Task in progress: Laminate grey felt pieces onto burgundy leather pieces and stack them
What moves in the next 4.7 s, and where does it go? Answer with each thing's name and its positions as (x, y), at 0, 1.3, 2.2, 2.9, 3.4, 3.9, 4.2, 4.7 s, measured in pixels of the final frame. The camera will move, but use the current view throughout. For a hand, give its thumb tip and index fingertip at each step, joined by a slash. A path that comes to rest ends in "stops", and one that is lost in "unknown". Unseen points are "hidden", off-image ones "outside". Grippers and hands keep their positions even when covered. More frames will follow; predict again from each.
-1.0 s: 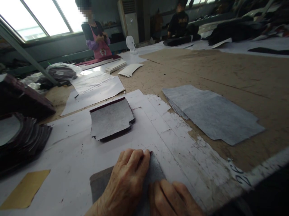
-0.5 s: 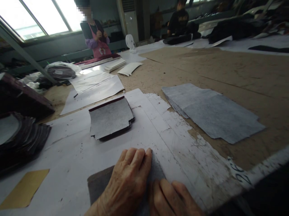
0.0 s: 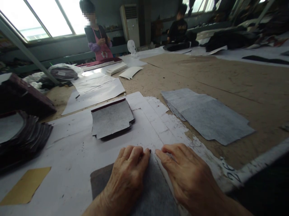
grey felt-backed burgundy leather panel: (135, 195) (137, 198) (131, 208) (127, 208) (122, 207) (123, 204) (121, 202) (121, 200)
left hand: (141, 160)/(151, 152) (124, 167)/(136, 159) (129, 169)/(137, 160) (113, 172)/(126, 169) (100, 174)/(115, 170) (101, 178)/(113, 172) (96, 180)/(110, 171) (91, 180)/(103, 175)
right hand: (172, 163)/(157, 155) (162, 154)/(150, 152) (152, 167)/(139, 163) (140, 167)/(130, 160) (130, 170)/(123, 164) (129, 173)/(118, 166) (114, 178)/(110, 176) (117, 173)/(104, 171)

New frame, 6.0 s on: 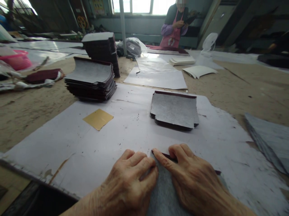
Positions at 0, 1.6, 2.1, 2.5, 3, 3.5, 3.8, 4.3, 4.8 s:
grey felt-backed burgundy leather panel: (181, 198) hidden hidden hidden (186, 117) (181, 110) (179, 110) (185, 112) (185, 112)
grey felt-backed burgundy leather panel: (273, 144) (273, 144) (273, 144) (273, 144) (273, 144) (273, 144) (273, 144) (273, 144) outside

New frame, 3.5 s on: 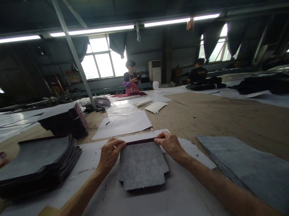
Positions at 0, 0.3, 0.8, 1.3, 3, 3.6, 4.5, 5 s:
grey felt-backed burgundy leather panel: (248, 167) (248, 167) (248, 167) (262, 183) outside outside outside outside
right hand: (154, 135)/(156, 138) (153, 134)/(154, 136) (199, 169)/(196, 167) outside unknown

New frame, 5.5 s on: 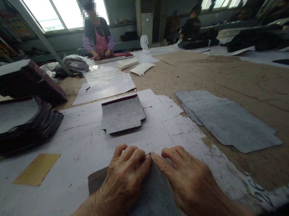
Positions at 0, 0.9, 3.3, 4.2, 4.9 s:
grey felt-backed burgundy leather panel: (135, 196) (139, 197) (124, 184) (115, 209) (117, 205)
left hand: (144, 162)/(154, 158) (124, 166)/(136, 159) (106, 169)/(119, 167) (93, 178)/(109, 174) (86, 175)/(97, 180)
right hand: (173, 168)/(154, 156) (165, 169)/(150, 161) (129, 179)/(126, 175) (139, 160)/(126, 160) (116, 174)/(102, 168)

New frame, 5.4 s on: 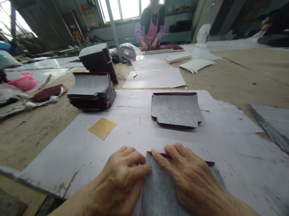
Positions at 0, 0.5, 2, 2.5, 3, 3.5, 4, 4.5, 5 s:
grey felt-backed burgundy leather panel: (178, 195) (175, 192) (181, 210) (206, 192) (255, 157) (185, 109) (186, 108) (184, 111) (184, 111)
grey felt-backed burgundy leather panel: (275, 125) (275, 125) (275, 125) (275, 125) (275, 125) (275, 125) (275, 125) (275, 125) outside
left hand: (140, 170)/(150, 172) (140, 178)/(153, 175) (148, 181)/(152, 180) unknown
right hand: (174, 167)/(153, 152) (175, 166)/(151, 153) (200, 185)/(197, 191) unknown

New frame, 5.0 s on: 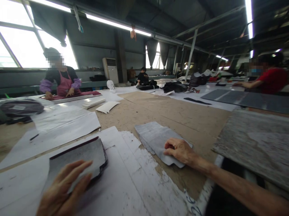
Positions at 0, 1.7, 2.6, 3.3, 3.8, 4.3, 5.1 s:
grey felt-backed burgundy leather panel: (163, 142) (221, 129) outside outside outside outside outside
left hand: (87, 176)/(89, 163) (160, 152)/(158, 149) outside outside outside outside outside
right hand: (165, 151)/(167, 151) (225, 117)/(220, 121) outside outside unknown

